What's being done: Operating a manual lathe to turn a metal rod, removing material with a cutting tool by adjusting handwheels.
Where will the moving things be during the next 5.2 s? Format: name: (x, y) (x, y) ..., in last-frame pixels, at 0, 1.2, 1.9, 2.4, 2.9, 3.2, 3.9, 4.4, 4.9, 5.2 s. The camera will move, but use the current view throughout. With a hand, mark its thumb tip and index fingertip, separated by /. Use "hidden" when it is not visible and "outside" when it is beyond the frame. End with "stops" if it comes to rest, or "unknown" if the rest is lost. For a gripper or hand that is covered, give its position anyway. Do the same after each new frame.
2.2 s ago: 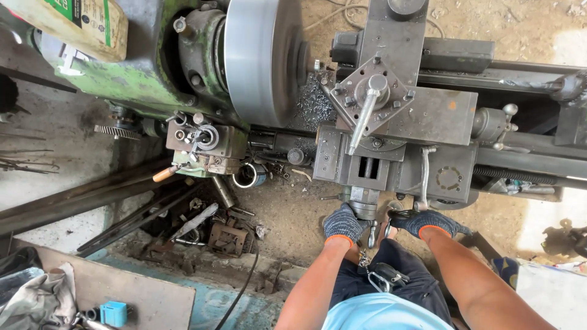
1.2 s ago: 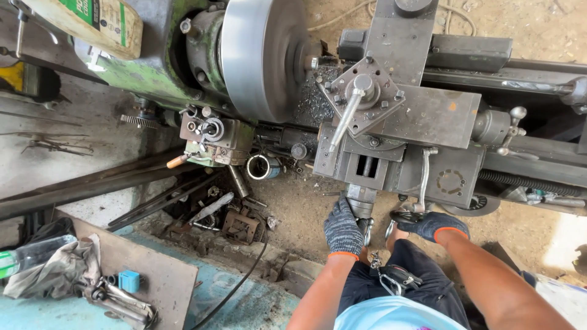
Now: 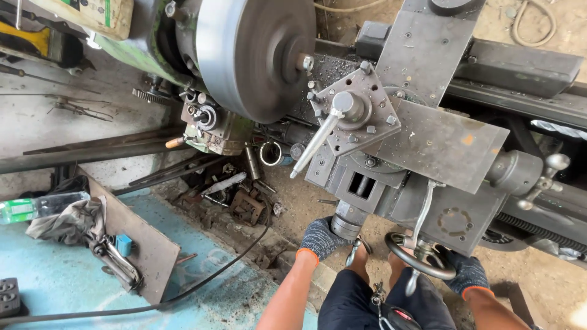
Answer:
large dark carriage handwheel: (420, 256) (414, 250) (412, 250) (414, 250) (413, 253) (411, 253) (408, 252) (405, 251) stops
left hand: (355, 238)/(347, 227) (349, 241)/(347, 235) (366, 260)/(335, 214) (366, 261)/(334, 218) (364, 262)/(332, 220) (363, 264)/(331, 219) (361, 264)/(331, 221) (361, 265)/(324, 216) stops
right hand: (435, 263)/(437, 248) (425, 275)/(430, 240) (421, 269)/(433, 244) (416, 267)/(431, 247) (411, 268)/(424, 252) (409, 265)/(419, 255) (401, 263)/(413, 257) (394, 261)/(409, 257) (392, 256)/(412, 251) (385, 253)/(405, 253)

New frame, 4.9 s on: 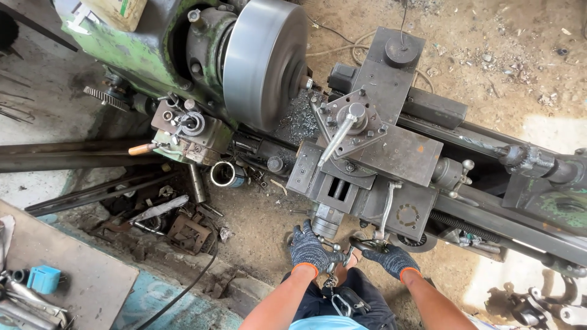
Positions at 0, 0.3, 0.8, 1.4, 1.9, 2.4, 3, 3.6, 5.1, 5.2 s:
left hand: (347, 256)/(305, 219) (346, 256)/(305, 220) (345, 256)/(305, 220) (342, 258)/(303, 221) (344, 255)/(306, 220) (346, 255)/(307, 218) (346, 253)/(306, 217) (348, 252)/(306, 215) (347, 243)/(307, 218) (346, 245)/(310, 218)
right hand: (364, 251)/(375, 248) (361, 248)/(371, 249) (354, 244)/(365, 246) (344, 233)/(373, 243) (364, 248)/(375, 247) (376, 254)/(381, 249) (371, 249)/(384, 250) (371, 245)/(384, 249) (389, 260)/(392, 244) (389, 268)/(392, 246)

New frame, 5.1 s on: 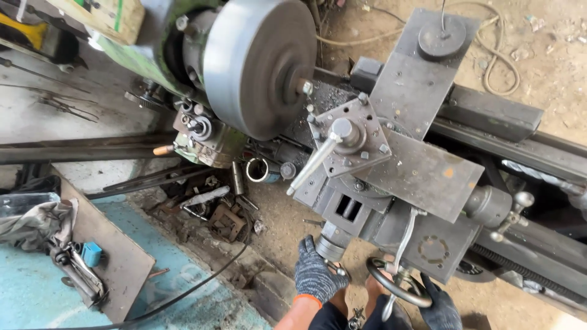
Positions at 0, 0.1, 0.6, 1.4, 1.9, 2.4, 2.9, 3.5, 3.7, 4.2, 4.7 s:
large dark carriage handwheel: (399, 281) (397, 278) (390, 276) (392, 277) (391, 279) (389, 278) (386, 278) (384, 277) (383, 278) (382, 276) (372, 280)
left hand: (347, 271)/(308, 235) (346, 273)/(313, 235) (334, 280)/(336, 248) (339, 277)/(321, 232) (339, 279)/(319, 231) (337, 279)/(319, 232) (338, 280)/(317, 232) (337, 279)/(315, 232) (335, 278)/(313, 233) (334, 278)/(312, 234) (330, 282)/(308, 235)
right hand: (415, 291)/(423, 271) (412, 301)/(423, 274) (397, 301)/(401, 269) (395, 291)/(410, 273) (392, 291)/(401, 278) (388, 289)/(395, 283) (381, 288)/(391, 280) (377, 287)/(392, 280) (374, 286)/(392, 282) (368, 283)/(390, 279) (352, 283)/(373, 277)

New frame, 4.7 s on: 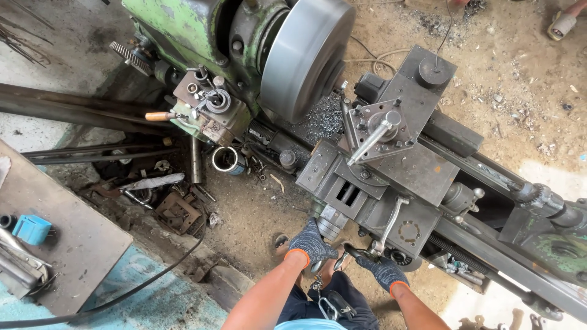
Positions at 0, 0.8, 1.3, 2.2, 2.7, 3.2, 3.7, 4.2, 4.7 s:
left hand: (338, 254)/(311, 215) (341, 254)/(313, 215) (338, 250)/(318, 221) (334, 249)/(313, 217) (336, 250)/(313, 218) (336, 250)/(318, 224) (338, 251)/(320, 225) (339, 252)/(315, 221) (336, 248)/(308, 218)
right hand: (353, 256)/(362, 254) (350, 253)/(367, 254) (348, 248)/(370, 256) (336, 238)/(366, 253) (340, 228)/(364, 241) (344, 239)/(365, 247) (352, 245)/(375, 256) (360, 250)/(377, 263) (370, 271)/(378, 266)

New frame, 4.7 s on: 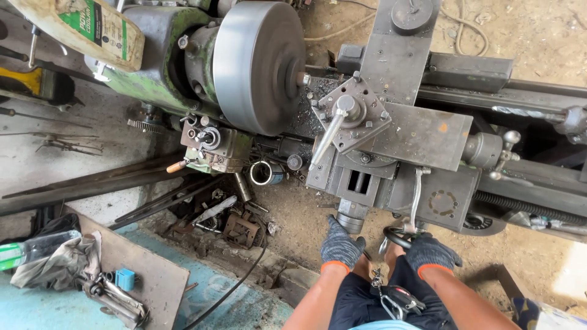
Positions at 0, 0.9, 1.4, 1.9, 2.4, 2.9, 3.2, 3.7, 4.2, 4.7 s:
left hand: (363, 239)/(329, 215) (354, 238)/(327, 216) (358, 233)/(350, 221) (353, 238)/(346, 222) (369, 240)/(331, 223) (369, 241)/(331, 222) (368, 241)/(331, 222) (369, 241)/(331, 222) (368, 241)/(330, 221) (363, 238)/(336, 222)
right hand: (409, 254)/(421, 245) (428, 249)/(429, 237) (427, 258)/(426, 235) (428, 262)/(425, 237) (419, 256)/(426, 234) (414, 252)/(421, 239) (420, 258)/(424, 234) (418, 255)/(425, 236) (415, 255)/(420, 237) (413, 254)/(422, 237)

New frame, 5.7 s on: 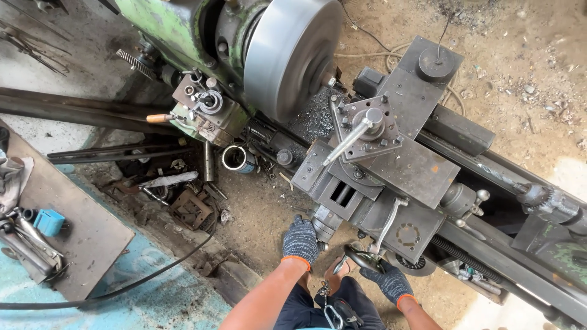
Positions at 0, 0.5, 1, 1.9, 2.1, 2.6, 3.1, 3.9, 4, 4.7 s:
left hand: (324, 247)/(306, 224) (322, 246)/(305, 220) (315, 244)/(306, 217) (310, 242)/(308, 209) (307, 242)/(309, 209) (318, 245)/(308, 208) (320, 245)/(307, 209) stops
right hand: (361, 268)/(374, 261) (357, 266)/(370, 262) (354, 265)/(372, 259) (347, 260)/(370, 261) (346, 259)/(367, 258) (342, 256)/(365, 259) (362, 266)/(373, 259) (359, 263)/(367, 262) (357, 263)/(368, 261) (351, 258)/(363, 266)

